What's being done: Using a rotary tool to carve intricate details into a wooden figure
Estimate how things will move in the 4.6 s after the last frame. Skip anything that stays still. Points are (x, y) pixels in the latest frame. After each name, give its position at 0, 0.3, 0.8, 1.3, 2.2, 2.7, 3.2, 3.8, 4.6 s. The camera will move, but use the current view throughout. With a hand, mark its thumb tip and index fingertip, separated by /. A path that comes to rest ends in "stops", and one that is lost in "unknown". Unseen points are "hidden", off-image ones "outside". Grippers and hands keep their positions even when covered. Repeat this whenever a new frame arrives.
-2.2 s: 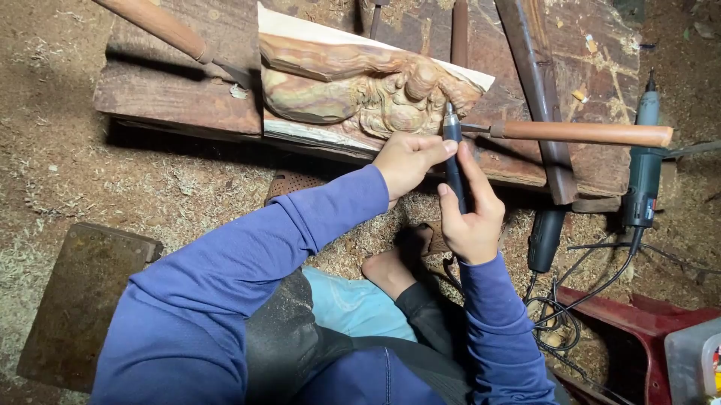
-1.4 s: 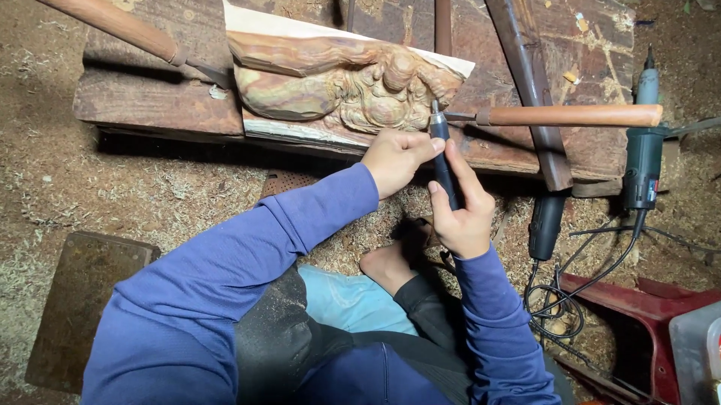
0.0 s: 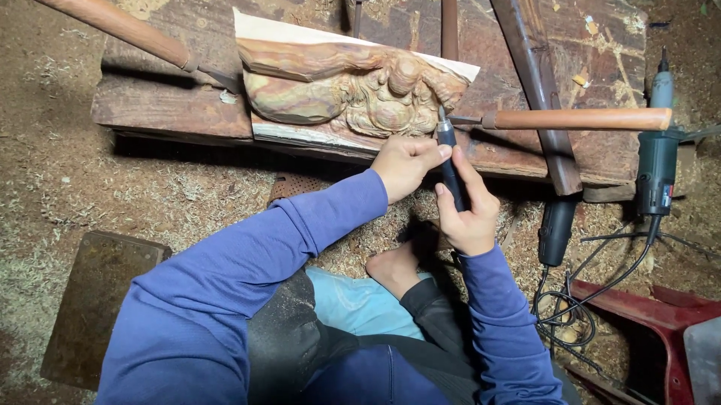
dark pen-shaped rotary carving tool: (449, 162) (449, 164) (449, 161) (450, 166) (450, 166) (452, 168) (453, 166) (451, 171) (430, 182)
left hand: (445, 151)/(448, 158) (449, 146)/(450, 147) (447, 144)/(447, 142) (444, 153)/(445, 163) (445, 152)/(449, 160) (447, 155)/(449, 164) (447, 157)/(448, 157) (446, 160)/(448, 169) (441, 157)/(447, 165)
right hand: (443, 183)/(457, 149) (440, 183)/(457, 149) (440, 182)/(456, 147) (443, 185)/(459, 151) (442, 184)/(457, 152) (445, 185)/(459, 155) (445, 186)/(462, 154) (441, 192)/(459, 159) (413, 204)/(458, 169)

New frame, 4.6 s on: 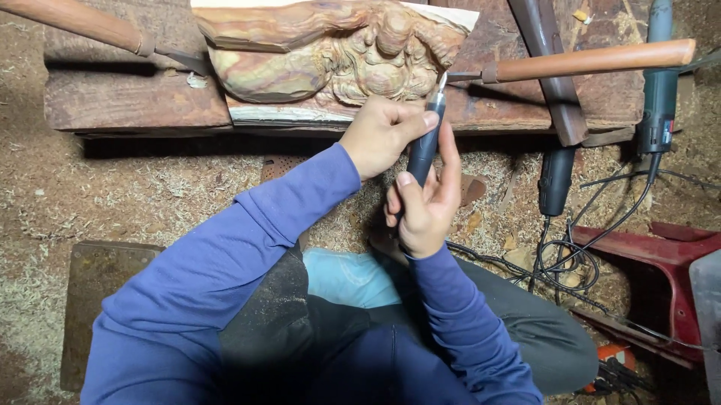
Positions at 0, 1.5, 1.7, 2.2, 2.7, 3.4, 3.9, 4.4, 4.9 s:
dark pen-shaped rotary carving tool: (424, 146) (407, 139) (426, 141) (425, 125) (424, 125) (417, 127) (412, 129) (407, 133) (411, 124)
left hand: (434, 116)/(441, 125) (410, 107)/(419, 111) (418, 108)/(429, 116) (416, 101)/(431, 102) (419, 100)/(432, 104) (418, 99)/(428, 104) (418, 101)/(426, 109) (414, 107)/(421, 112) (411, 95)/(420, 113)
right hand: (407, 172)/(453, 128) (391, 171)/(431, 119) (413, 173)/(443, 121) (411, 162)/(434, 108) (409, 160)/(437, 108) (401, 150)/(438, 104) (398, 151)/(438, 105) (394, 158)/(434, 114) (396, 158)/(434, 103)

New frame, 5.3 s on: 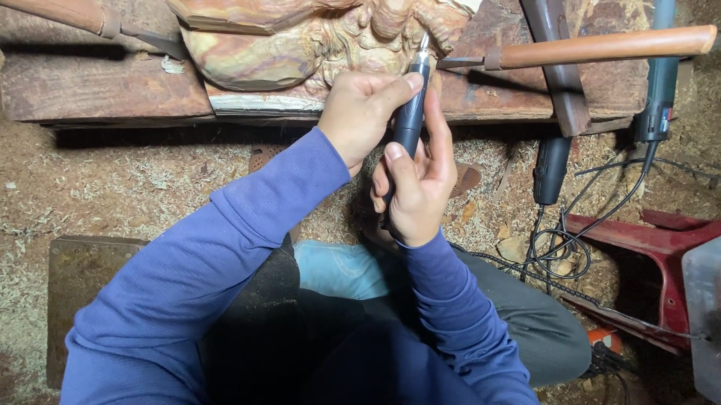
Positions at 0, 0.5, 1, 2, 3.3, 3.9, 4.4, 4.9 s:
dark pen-shaped rotary carving tool: (409, 115) (407, 115) (403, 121) (404, 117) (403, 125) (438, 128) (439, 117) (439, 114)
left hand: (411, 86)/(422, 101) (410, 86)/(421, 102) (407, 89)/(410, 115) (406, 84)/(413, 108) (402, 92)/(413, 110) (421, 109)/(433, 98) (416, 96)/(433, 97) (417, 92)/(435, 95)
right hand: (393, 151)/(434, 92) (392, 153)/(432, 94) (389, 157)/(429, 100) (387, 151)/(430, 92) (390, 163)/(428, 99) (437, 164)/(449, 105) (443, 156)/(440, 96) (442, 154)/(440, 90)

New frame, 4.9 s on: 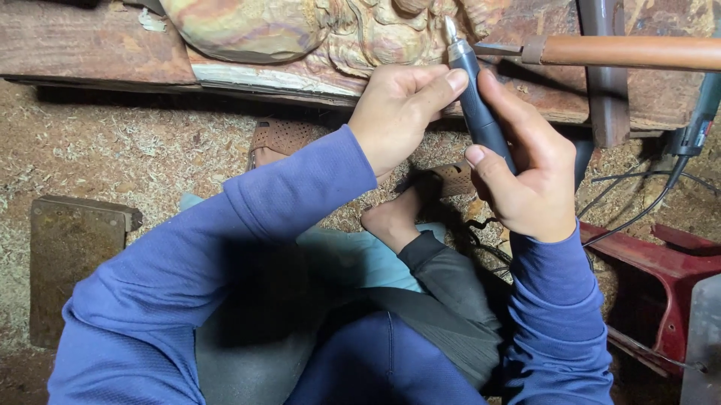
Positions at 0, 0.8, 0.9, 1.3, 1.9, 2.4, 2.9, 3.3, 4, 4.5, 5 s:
dark pen-shaped rotary carving tool: (479, 111) (483, 101) (487, 101) (501, 89) (494, 92) (495, 91) (487, 125) (451, 175) (439, 185) (437, 164) (428, 149)
left hand: (457, 82)/(477, 87) (471, 73)/(477, 62) (477, 68)/(479, 59) (481, 56)/(485, 48) (481, 60)/(486, 51) (482, 60)/(485, 52) (480, 94)/(488, 89) (469, 159)/(466, 175) (452, 159)/(451, 156) (445, 136)/(449, 138) (439, 117)/(438, 136)
right hand: (474, 159)/(485, 83) (469, 139)/(494, 73) (474, 140)/(498, 75) (491, 138)/(507, 66) (483, 140)/(500, 67) (483, 138)/(503, 69) (467, 174)/(504, 107) (435, 201)/(481, 160) (423, 212)/(464, 164) (423, 188)/(464, 140) (411, 174)/(457, 127)

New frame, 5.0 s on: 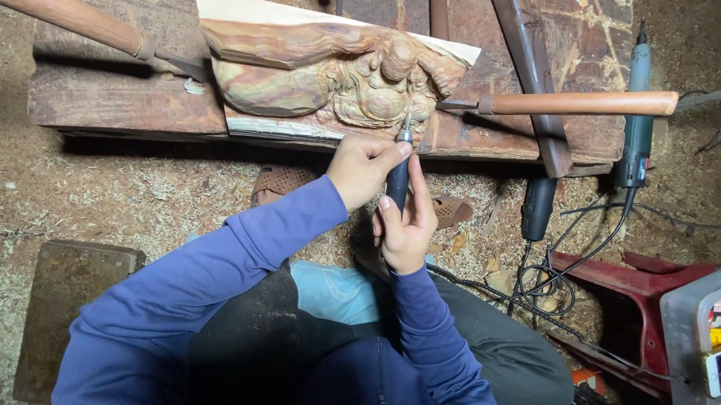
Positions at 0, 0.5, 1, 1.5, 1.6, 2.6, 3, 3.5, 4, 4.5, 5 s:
dark pen-shaped rotary carving tool: (399, 174) (398, 172) (394, 173) (390, 174) (389, 174) (386, 175) (384, 176) (383, 177) (382, 176) (379, 190) (386, 183)
left hand: (406, 150)/(406, 165) (409, 151)/(409, 158) (405, 152)/(404, 163) (399, 153)/(399, 168) (398, 155)/(396, 168) (398, 154)/(397, 164) (396, 154)/(396, 163) (396, 156)/(395, 165) (394, 156)/(392, 164) (394, 160)/(391, 168) (400, 153)/(397, 164)
right hand: (387, 195)/(420, 156) (386, 193)/(420, 157) (383, 195)/(416, 159) (376, 195)/(412, 162) (376, 195)/(412, 162) (370, 194)/(408, 163) (366, 196)/(405, 165) (368, 198)/(405, 166) (369, 196)/(406, 163) (364, 214)/(404, 172) (371, 205)/(411, 166)

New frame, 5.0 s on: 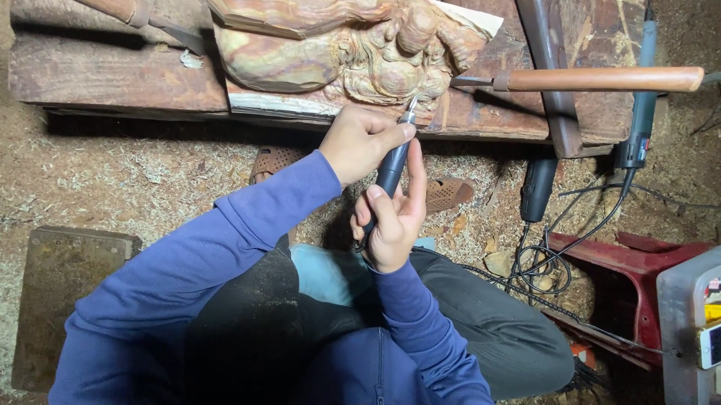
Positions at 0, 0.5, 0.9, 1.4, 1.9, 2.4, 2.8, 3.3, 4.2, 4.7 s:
dark pen-shaped rotary carving tool: (391, 164) (386, 167) (416, 172) (441, 144) (445, 145) (456, 147) (457, 141) (459, 135) (458, 139) (457, 145)
left hand: (406, 132)/(402, 145) (399, 135)/(397, 146) (411, 143)/(412, 139) (418, 118)/(420, 117) (424, 119)/(424, 120) (444, 118)/(447, 116) (438, 115)/(439, 116) (444, 108)/(449, 108) (439, 117)/(444, 118) (442, 122)/(448, 120)
right hand: (375, 188)/(418, 146) (372, 189)/(413, 144) (412, 205)/(421, 151) (445, 169)/(437, 126) (445, 172)/(442, 126) (450, 174)/(460, 125) (458, 172)/(452, 125) (458, 166)/(458, 119) (456, 171)/(457, 125) (450, 172)/(461, 128)

